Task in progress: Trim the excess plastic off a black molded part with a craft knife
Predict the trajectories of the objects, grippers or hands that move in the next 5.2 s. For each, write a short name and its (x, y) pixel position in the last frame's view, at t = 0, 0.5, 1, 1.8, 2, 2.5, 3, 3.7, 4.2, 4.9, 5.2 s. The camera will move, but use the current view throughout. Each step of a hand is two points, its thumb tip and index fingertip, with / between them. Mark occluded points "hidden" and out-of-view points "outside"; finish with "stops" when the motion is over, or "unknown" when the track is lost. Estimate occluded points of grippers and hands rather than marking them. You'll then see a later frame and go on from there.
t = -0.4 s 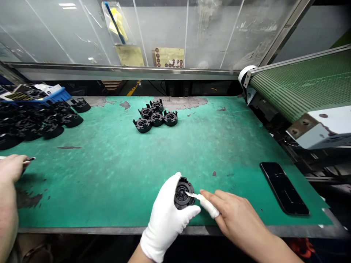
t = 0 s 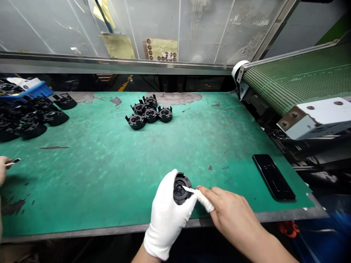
craft knife: (196, 192) (195, 194) (196, 193) (190, 194) (190, 194) (190, 189) (190, 193) (192, 201) (190, 200) (197, 191) (195, 185)
left hand: (191, 193)/(175, 173) (190, 193)/(175, 172) (191, 193)/(176, 173) (189, 205)/(170, 172) (190, 200)/(172, 173) (186, 199)/(172, 174) (188, 199)/(173, 175) stops
right hand: (214, 202)/(198, 188) (215, 206)/(198, 188) (216, 210)/(199, 189) (202, 201)/(191, 194) (202, 198)/(191, 192) (204, 196)/(192, 185) (208, 197)/(193, 187) (205, 216)/(191, 207) (207, 214)/(190, 205) (213, 198)/(195, 192) (209, 189)/(195, 185)

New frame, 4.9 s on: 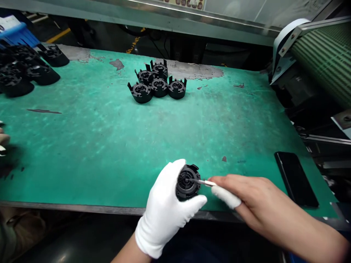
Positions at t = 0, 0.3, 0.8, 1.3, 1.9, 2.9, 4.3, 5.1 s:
craft knife: (210, 183) (206, 176) (207, 179) (207, 194) (207, 192) (210, 174) (209, 173) (208, 190)
left hand: (198, 194)/(183, 162) (197, 194)/(183, 163) (199, 194)/(184, 162) (198, 192)/(184, 162) (199, 190)/(184, 161) (202, 189)/(184, 160) (192, 203)/(166, 168) (198, 191)/(180, 161)
right hand: (230, 195)/(207, 185) (225, 183)/(207, 175) (229, 186)/(211, 183) (227, 207)/(209, 203) (222, 209)/(208, 205) (225, 182)/(210, 174) (218, 182)/(205, 174) (218, 204)/(204, 194)

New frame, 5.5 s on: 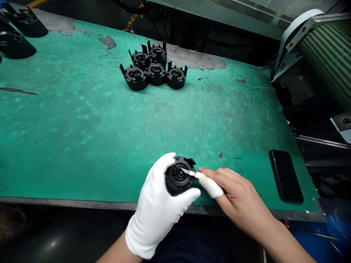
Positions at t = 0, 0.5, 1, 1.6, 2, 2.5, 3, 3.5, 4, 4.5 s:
round black molded plastic part: (180, 175) (180, 174) (181, 174) (180, 174) (183, 178) (178, 174) (179, 175) (181, 180) stops
craft knife: (197, 175) (196, 174) (196, 171) (202, 181) (209, 181) (197, 182) (202, 179) (203, 192) (200, 194) (198, 191)
left hand: (190, 186)/(175, 159) (190, 186)/(175, 159) (190, 183)/(176, 158) (192, 183)/(176, 161) (191, 188)/(179, 159) (174, 193)/(185, 153) (181, 192)/(185, 156) (189, 194)/(179, 161) (191, 194)/(178, 160) (193, 195)/(181, 162)
right hand: (210, 184)/(199, 173) (210, 183)/(200, 169) (211, 179)/(199, 167) (218, 193)/(206, 180) (225, 192)/(212, 181) (216, 185)/(200, 178) (216, 186)/(204, 178) (223, 208)/(202, 193) (219, 212)/(195, 193) (215, 207)/(195, 189)

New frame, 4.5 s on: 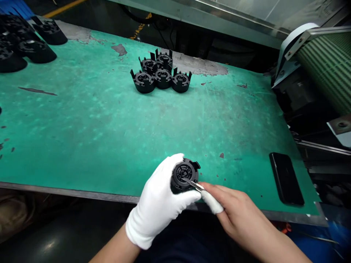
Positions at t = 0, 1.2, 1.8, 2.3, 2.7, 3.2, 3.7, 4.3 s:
round black molded plastic part: (185, 176) (180, 172) (181, 171) (184, 172) (184, 172) (176, 176) (181, 173) (184, 175)
craft knife: (199, 187) (203, 177) (199, 170) (196, 170) (197, 168) (203, 183) (195, 186) (196, 183)
left hand: (195, 189)/(185, 159) (183, 181)/(179, 149) (184, 181)/(181, 151) (189, 180)/(182, 152) (189, 179)/(182, 152) (179, 189)/(172, 149) (187, 186)/(180, 150) (189, 192)/(188, 152)
right hand: (216, 203)/(197, 186) (217, 181)/(202, 173) (217, 176)/(201, 166) (212, 179)/(198, 168) (212, 177)/(199, 165) (220, 194)/(202, 185) (215, 199)/(193, 189) (216, 195)/(195, 182)

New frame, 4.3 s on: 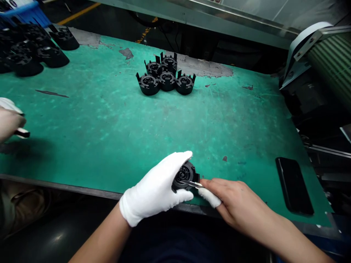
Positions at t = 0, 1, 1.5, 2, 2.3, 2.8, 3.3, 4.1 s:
round black molded plastic part: (185, 177) (181, 176) (180, 176) (177, 184) (168, 170) (170, 168) (170, 167) (187, 228)
craft knife: (197, 186) (184, 205) (206, 205) (234, 203) (209, 183) (192, 178) (193, 170) (212, 223)
left hand: (190, 194)/(189, 154) (185, 184)/(171, 156) (189, 187)/(169, 157) (179, 190)/(172, 158) (157, 172)/(138, 142) (177, 176)/(162, 149) (177, 174)/(163, 149) (175, 203)/(178, 177)
right hand: (217, 199)/(196, 184) (185, 225)/(180, 225) unknown

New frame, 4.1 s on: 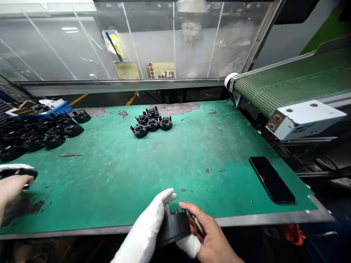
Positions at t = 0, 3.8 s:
craft knife: (196, 224) (189, 227)
left hand: (160, 206)/(167, 192) (179, 244)/(177, 237)
right hand: (179, 243)/(178, 207) (194, 228)/(186, 238)

